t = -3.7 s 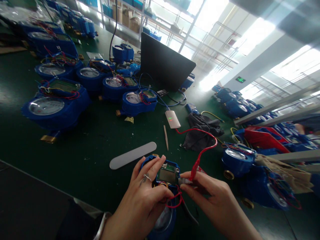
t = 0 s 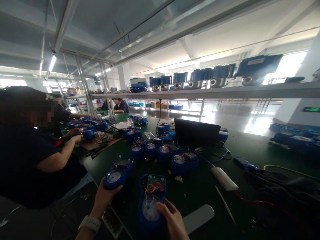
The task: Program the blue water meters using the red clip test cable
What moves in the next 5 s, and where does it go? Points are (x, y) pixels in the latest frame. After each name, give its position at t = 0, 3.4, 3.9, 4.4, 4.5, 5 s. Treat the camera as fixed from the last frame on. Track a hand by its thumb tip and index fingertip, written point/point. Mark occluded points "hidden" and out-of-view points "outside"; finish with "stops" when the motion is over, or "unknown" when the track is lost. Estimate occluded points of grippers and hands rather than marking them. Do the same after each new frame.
blue water meter: (152, 202) hidden hidden (137, 163) stops
blue water meter: (118, 175) hidden hidden (121, 159) stops

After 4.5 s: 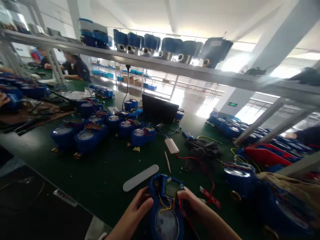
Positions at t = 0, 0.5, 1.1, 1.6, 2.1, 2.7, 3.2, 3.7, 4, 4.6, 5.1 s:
red-handled cutting pliers: (185, 215) (185, 215) (185, 215) (185, 215) (185, 215) (185, 215) (185, 215) (185, 215) (185, 215) (185, 215) (193, 218)
left hand: (149, 196)/(151, 189) (153, 187)/(149, 179) (151, 190)/(144, 181) (151, 183)/(150, 182) (153, 189)/(156, 183) (155, 192)/(155, 198) (150, 194)/(152, 199) (151, 202)/(156, 201) (150, 220)/(154, 222) (153, 217)/(158, 219) (154, 219)/(160, 221)
right hand: (176, 191)/(169, 190) (180, 192)/(176, 184) (176, 200)/(170, 174) (170, 201)/(166, 178) (177, 196)/(176, 176) (176, 187)/(178, 172) (176, 192)/(176, 173) (176, 191)/(176, 172) (177, 201)/(176, 176) (179, 205)/(178, 175) (207, 238)/(191, 206)

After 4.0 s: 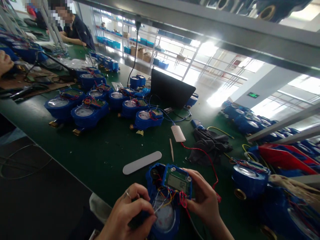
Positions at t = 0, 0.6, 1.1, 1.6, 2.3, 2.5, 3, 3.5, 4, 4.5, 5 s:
red clip test cable: (214, 171) (214, 171) (214, 171) (214, 171) (214, 171) (214, 171) (214, 171) (219, 176) (217, 169) (220, 164) (234, 176)
red-handled cutting pliers: (189, 217) (189, 217) (190, 208) (190, 217) (189, 238) (199, 227) (194, 215) stops
left hand: (149, 211)/(153, 216) (152, 209)/(157, 214) (153, 212)/(160, 217) (160, 218)/(163, 221) (157, 217)/(162, 223) (147, 214)/(153, 222) (146, 185)/(144, 201) (150, 179)/(151, 172) (172, 185)/(170, 165) (165, 187)/(169, 164) (165, 185)/(172, 164)
right hand: (180, 197)/(183, 171) (180, 199)/(183, 167) (202, 227)/(190, 195) unknown

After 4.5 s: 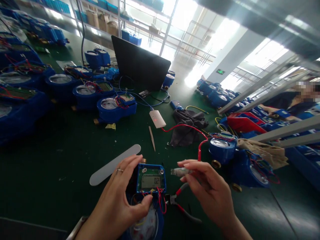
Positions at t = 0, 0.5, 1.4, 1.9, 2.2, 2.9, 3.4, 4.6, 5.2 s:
blue water meter: (147, 207) (144, 208) (141, 221) (142, 210) (142, 211) (144, 208) (143, 210) (144, 207) (143, 207)
red clip test cable: (199, 150) (214, 158) (214, 178) (211, 173) (210, 165) (194, 157) (190, 157) (188, 153) (188, 154)
left hand: (144, 190)/(145, 161) (143, 189)/(148, 161) (145, 198)/(171, 214) (134, 191)/(136, 162) (139, 191)/(148, 164) (140, 188)/(150, 162) (142, 189)/(149, 161) stops
right hand: (187, 175)/(183, 170) (209, 175)/(207, 170) (209, 194)/(203, 186) (207, 192)/(199, 182) (198, 188)/(193, 180) (180, 188)/(170, 178) (179, 188)/(169, 179) (176, 179)/(170, 172) (175, 180)/(168, 174)

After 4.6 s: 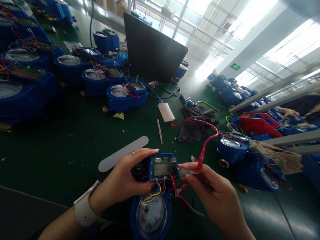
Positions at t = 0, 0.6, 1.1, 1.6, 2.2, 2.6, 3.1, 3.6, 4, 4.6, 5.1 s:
red clip test cable: (203, 150) (204, 151) (200, 148) (197, 146) (197, 146) (196, 146) (198, 149) (200, 153) (208, 156) (205, 155) (202, 154)
right hand: (187, 175)/(181, 167) (186, 176)/(180, 169) (186, 174)/(179, 169) (185, 172)/(180, 171) (184, 172)/(181, 175) (183, 173)/(181, 176) (183, 175)/(179, 171) (182, 178)/(177, 172) (187, 179)/(183, 171) (184, 179)/(180, 172) (185, 180)/(179, 174)

